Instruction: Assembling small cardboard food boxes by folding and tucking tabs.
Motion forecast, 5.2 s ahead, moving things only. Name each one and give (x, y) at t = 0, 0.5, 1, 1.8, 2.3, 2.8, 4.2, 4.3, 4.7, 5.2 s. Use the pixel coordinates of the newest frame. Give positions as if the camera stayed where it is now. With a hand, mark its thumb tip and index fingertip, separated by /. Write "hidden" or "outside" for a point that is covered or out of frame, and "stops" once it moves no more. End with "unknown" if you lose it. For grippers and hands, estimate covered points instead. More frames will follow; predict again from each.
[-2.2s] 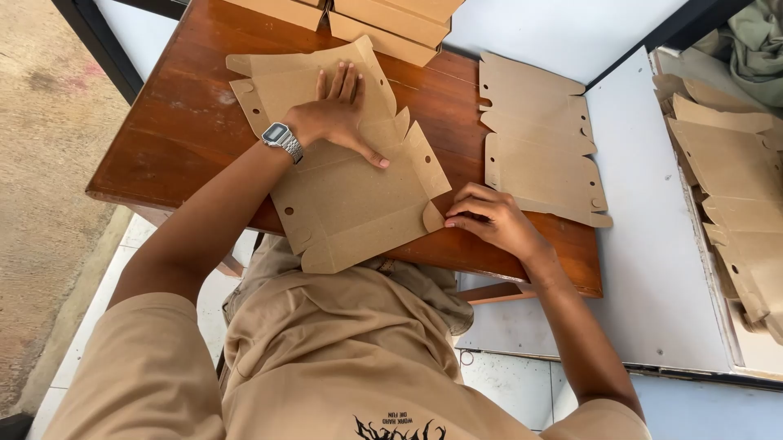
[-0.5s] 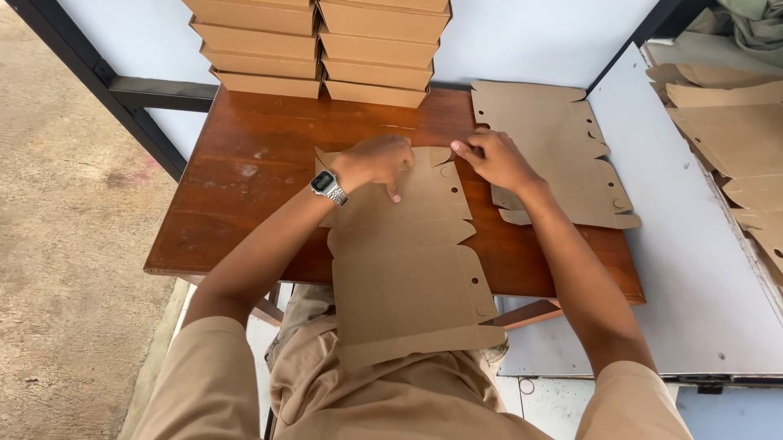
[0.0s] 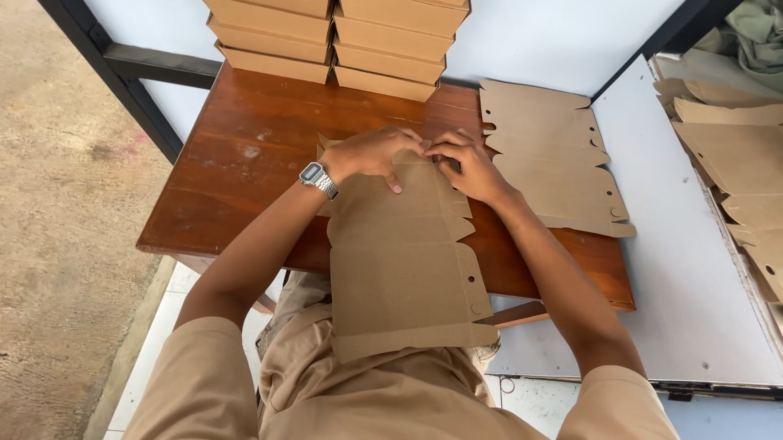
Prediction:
brown cardboard food box blank: (399, 244) (402, 239) (400, 240) (398, 239) (397, 235) (397, 218) (392, 215) stops
left hand: (396, 196)/(419, 157) (399, 197)/(419, 164) (395, 197)/(416, 163) (393, 198)/(416, 165) (395, 193)/(420, 156) (387, 174)/(403, 153) (411, 184)/(412, 149) stops
right hand: (442, 158)/(426, 157) (438, 145)/(435, 143) (435, 141)/(432, 138) (434, 142)/(431, 139) (430, 155)/(432, 139) (443, 161)/(458, 154) (431, 155)/(432, 155) (428, 151)/(430, 151) (428, 141)/(430, 140) (435, 176)/(435, 173)

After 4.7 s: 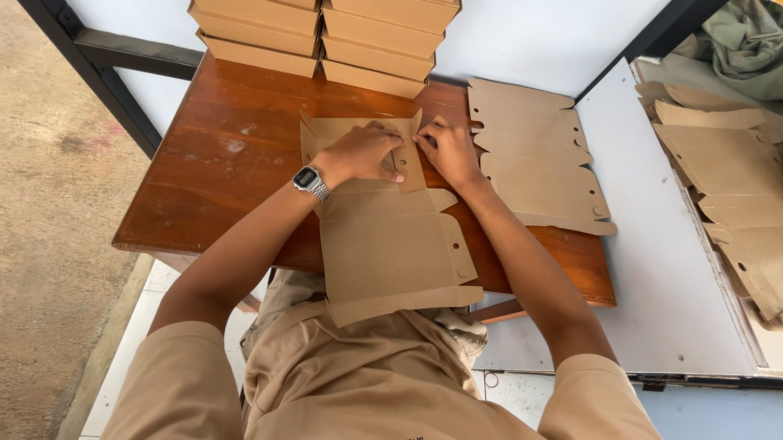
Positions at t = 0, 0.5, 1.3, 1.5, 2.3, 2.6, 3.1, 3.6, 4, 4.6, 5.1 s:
brown cardboard food box blank: (378, 211) (378, 210) (379, 210) (375, 196) (367, 195) (367, 193) (368, 196) (371, 197) (369, 194) (359, 187) (337, 177)
left hand: (400, 180)/(401, 145) (401, 181)/(399, 144) (404, 181)/(402, 144) (395, 166)/(385, 131) (398, 181)/(371, 137) (401, 181)/(378, 132) (402, 184)/(381, 133) (403, 183)/(382, 134) (401, 183)/(380, 133) (391, 176)/(364, 129) (366, 165)/(336, 125)
right hand: (418, 137)/(419, 136) (426, 172)/(425, 169) (429, 186)/(427, 179) (437, 167)/(443, 168) (412, 182)/(411, 183) (417, 184)/(409, 183) (417, 173)/(420, 170) (415, 168)/(418, 163) (419, 178)/(422, 173) (430, 173)/(436, 173) (411, 179)/(413, 178)

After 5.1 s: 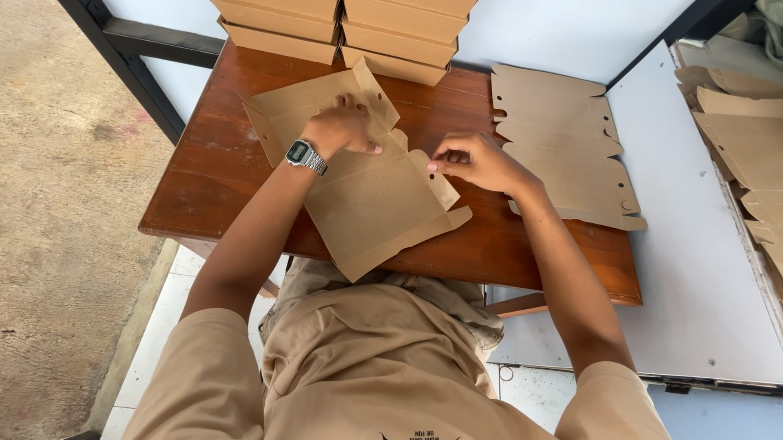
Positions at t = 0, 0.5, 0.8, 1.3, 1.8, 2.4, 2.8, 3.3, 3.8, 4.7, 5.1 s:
brown cardboard food box blank: (355, 165) (352, 168) (352, 166) (353, 166) (353, 164) (352, 167) (355, 167) (345, 162) (339, 168) (407, 208) (416, 205)
left hand: (384, 153)/(355, 112) (411, 178)/(368, 113) (412, 184)/(369, 111) (413, 184)/(371, 111) (410, 185)/(369, 111) (413, 183)/(371, 110) (413, 183)/(370, 112) (435, 250)/(438, 221) (425, 283)/(438, 237) (432, 337)/(465, 292) (375, 150)/(364, 134)
right hand: (430, 168)/(432, 166) (421, 184)/(408, 184) (419, 171)/(413, 173) (412, 151)/(412, 151) (424, 176)/(424, 176) (442, 210)/(445, 213) (468, 200)/(477, 216) (446, 233)/(442, 229) (452, 220)/(448, 218) (504, 165)/(502, 169) (484, 163)/(497, 176)

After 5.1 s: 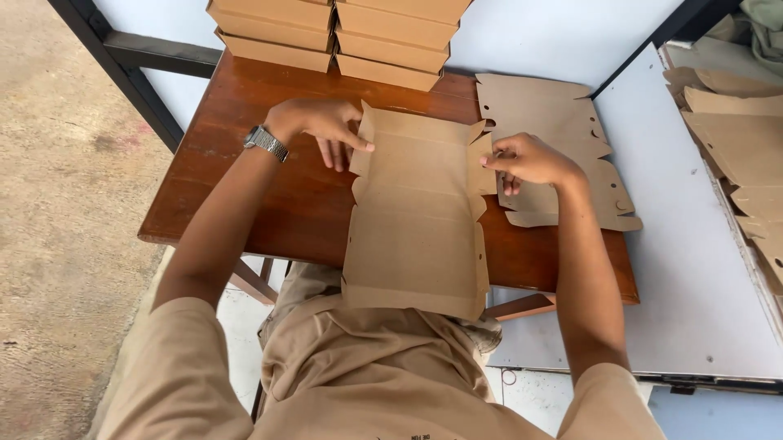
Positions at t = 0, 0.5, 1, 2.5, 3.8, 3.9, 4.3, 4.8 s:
brown cardboard food box blank: (416, 205) (415, 149) (419, 151) (406, 155) (376, 151) stops
left hand: (374, 152)/(363, 137) (364, 111)/(370, 81) (375, 77)/(380, 71) (373, 91)/(378, 55) (449, 116)/(449, 120) (450, 118)/(450, 121) stops
right hand: (481, 163)/(495, 175) (484, 129)/(492, 122) (479, 126)/(501, 84) (477, 119)/(483, 98) (469, 120)/(469, 131) (469, 121)/(468, 133) (466, 123)/(464, 133) (470, 122)/(471, 128)

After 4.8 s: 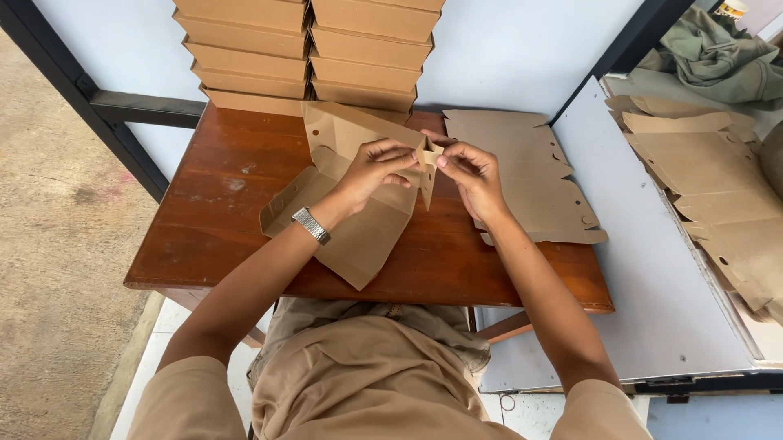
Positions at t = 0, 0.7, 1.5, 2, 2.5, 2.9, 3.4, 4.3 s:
brown cardboard food box blank: (355, 189) (352, 188) (356, 190) (352, 179) (290, 107) (378, 128) (351, 152) (350, 153)
left hand: (420, 158)/(421, 153) (419, 159)/(420, 152) (424, 174)/(421, 164) (409, 146)/(394, 130) (370, 117)/(365, 126) (409, 166)/(414, 166) (432, 175)/(424, 160) (390, 205)/(385, 185)
right hand: (434, 156)/(437, 161) (429, 160)/(432, 165) (423, 175)/(435, 155) (423, 172)/(430, 141) (373, 217)/(370, 182) (440, 152)/(442, 141) (424, 166)/(425, 151) (421, 162)/(423, 149)

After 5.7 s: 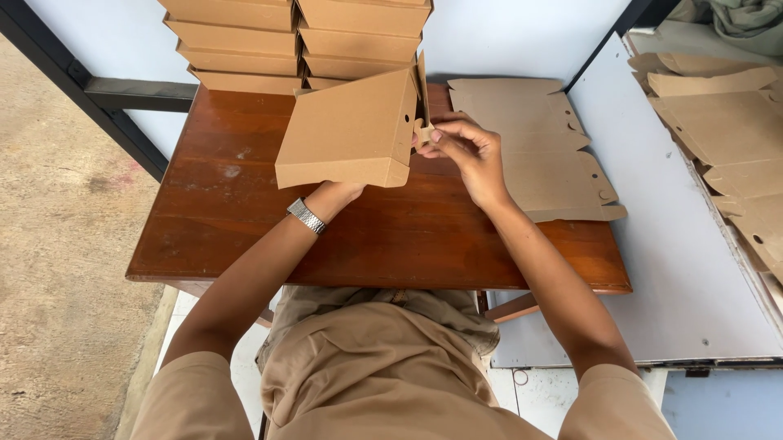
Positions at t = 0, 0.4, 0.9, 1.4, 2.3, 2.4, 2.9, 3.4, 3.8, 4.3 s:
brown cardboard food box blank: (361, 126) (351, 128) (344, 131) (357, 128) (351, 118) (348, 110) (364, 117) (357, 121) (356, 118) (362, 119)
left hand: (348, 155)/(355, 151) (345, 99)/(356, 94) (252, 182)/(268, 176) (276, 221)/(292, 215) (411, 120)/(404, 107) (402, 116)/(401, 103) (423, 130)/(425, 120) (417, 135)/(422, 126) (421, 142)/(425, 134) (416, 135)/(430, 131)
right hand: (433, 133)/(427, 133) (435, 132)/(429, 137) (433, 131)/(426, 137) (418, 150)/(429, 115) (421, 150)/(421, 131) (424, 149)/(426, 135) (435, 142)/(437, 140) (444, 141)/(436, 143) (441, 141)/(439, 147) (437, 143)/(439, 146)

